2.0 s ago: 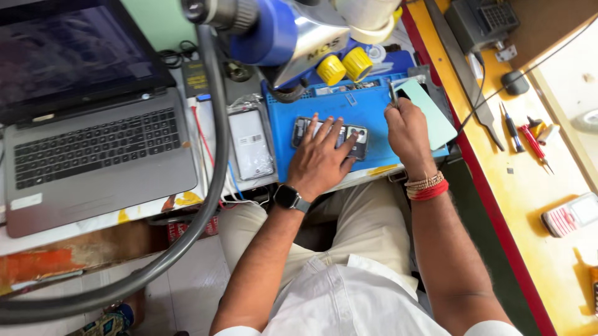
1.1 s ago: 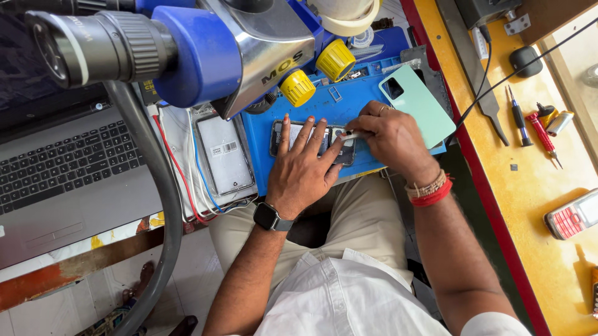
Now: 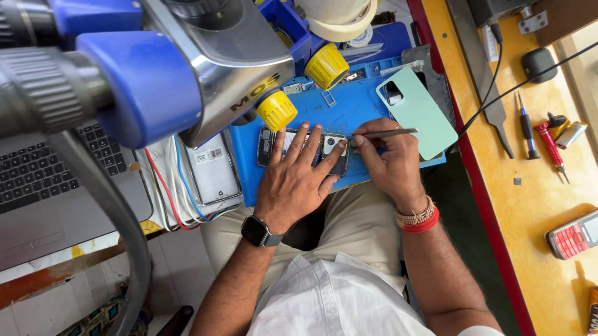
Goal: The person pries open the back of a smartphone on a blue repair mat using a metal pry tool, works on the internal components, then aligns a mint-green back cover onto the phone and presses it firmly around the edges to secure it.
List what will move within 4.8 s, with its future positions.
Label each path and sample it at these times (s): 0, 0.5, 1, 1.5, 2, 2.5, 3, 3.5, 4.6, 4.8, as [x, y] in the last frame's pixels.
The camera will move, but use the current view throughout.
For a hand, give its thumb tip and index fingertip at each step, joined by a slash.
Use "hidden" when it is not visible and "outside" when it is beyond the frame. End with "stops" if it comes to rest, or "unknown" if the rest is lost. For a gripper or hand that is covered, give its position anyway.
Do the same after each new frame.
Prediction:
metal tweezers pry tool: [384, 134] [381, 136] [381, 133] [380, 140] [379, 143] [384, 143] [384, 144] [386, 155] [374, 177] [376, 175]
left hand: [337, 180]/[343, 144] [336, 183]/[341, 147] [335, 183]/[341, 147] [336, 183]/[342, 148] [336, 183]/[341, 148] [336, 183]/[341, 147] [335, 185]/[341, 149] [336, 183]/[341, 147] [323, 183]/[326, 141] [328, 189]/[334, 148]
right hand: [359, 138]/[358, 134] [354, 139]/[355, 137] [354, 139]/[355, 136] [354, 141]/[355, 138] [354, 142]/[355, 137] [355, 141]/[356, 137] [358, 144]/[358, 141] [364, 140]/[367, 137] [348, 169]/[354, 161] [357, 166]/[358, 162]

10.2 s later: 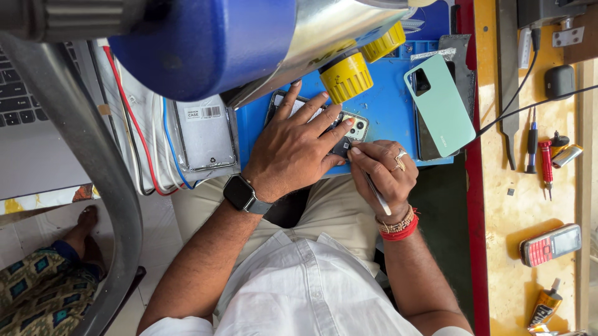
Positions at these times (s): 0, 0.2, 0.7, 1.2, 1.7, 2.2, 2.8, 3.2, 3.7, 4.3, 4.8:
metal tweezers pry tool: [372, 183] [367, 186] [363, 188] [367, 192] [362, 192] [361, 194] [365, 195] [368, 194] [375, 189] [381, 187] [393, 182]
right hand: [351, 151]/[357, 153] [348, 152]/[353, 152] [345, 153]/[350, 154] [357, 155]/[358, 157] [351, 151]/[353, 156] [353, 155]/[355, 157] [355, 157]/[358, 161] [360, 156]/[363, 158] [365, 156]/[368, 158] [363, 156]/[368, 158] [366, 158]/[376, 158]

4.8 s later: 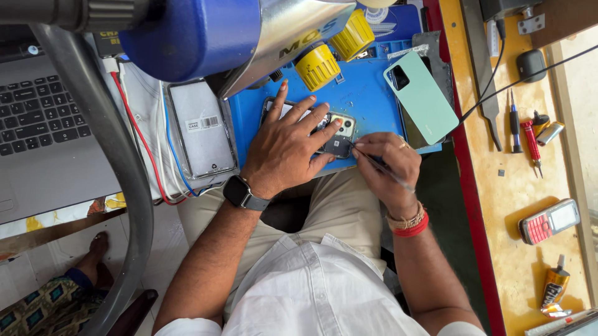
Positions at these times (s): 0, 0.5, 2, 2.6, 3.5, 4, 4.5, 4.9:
metal tweezers pry tool: [384, 169] [386, 150] [383, 153] [382, 154] [374, 147] [381, 151] [373, 156] [370, 159]
right hand: [357, 150]/[366, 148] [354, 144]/[361, 142] [352, 143]/[362, 142] [349, 143]/[359, 142] [345, 141]/[353, 137] [349, 140]/[356, 138] [340, 140]/[351, 140] [338, 140]/[349, 140]

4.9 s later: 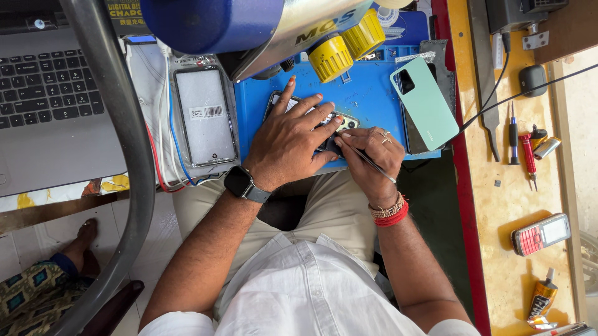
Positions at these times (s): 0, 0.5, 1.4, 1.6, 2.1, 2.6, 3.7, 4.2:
metal tweezers pry tool: [369, 161] [371, 161] [404, 161] [400, 179] [357, 177] [387, 152] [361, 150] [359, 162]
left hand: [335, 158]/[338, 123] [334, 158]/[338, 120] [334, 148]/[338, 121] [349, 165]/[352, 157] [331, 206]/[318, 209] [309, 172]/[303, 148] [323, 163]/[322, 106] [308, 156]/[288, 123]
right hand: [338, 140]/[349, 141] [340, 141]/[353, 143] [368, 140]/[378, 141] [365, 165]/[376, 164] [340, 169]/[348, 153] [342, 158]/[370, 145] [320, 169]/[350, 139] [319, 167]/[354, 146]

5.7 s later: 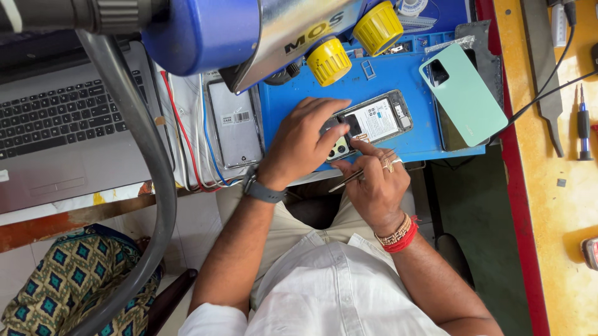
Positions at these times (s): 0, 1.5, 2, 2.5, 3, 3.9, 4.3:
opened smartphone without back cover: [364, 125] [361, 112] stops
metal tweezers pry tool: [361, 173] [388, 160] [385, 161] [385, 164] stops
left hand: [343, 128]/[345, 104] [330, 148]/[339, 134] stops
right hand: [335, 158]/[360, 164] [362, 150]/[362, 144] stops

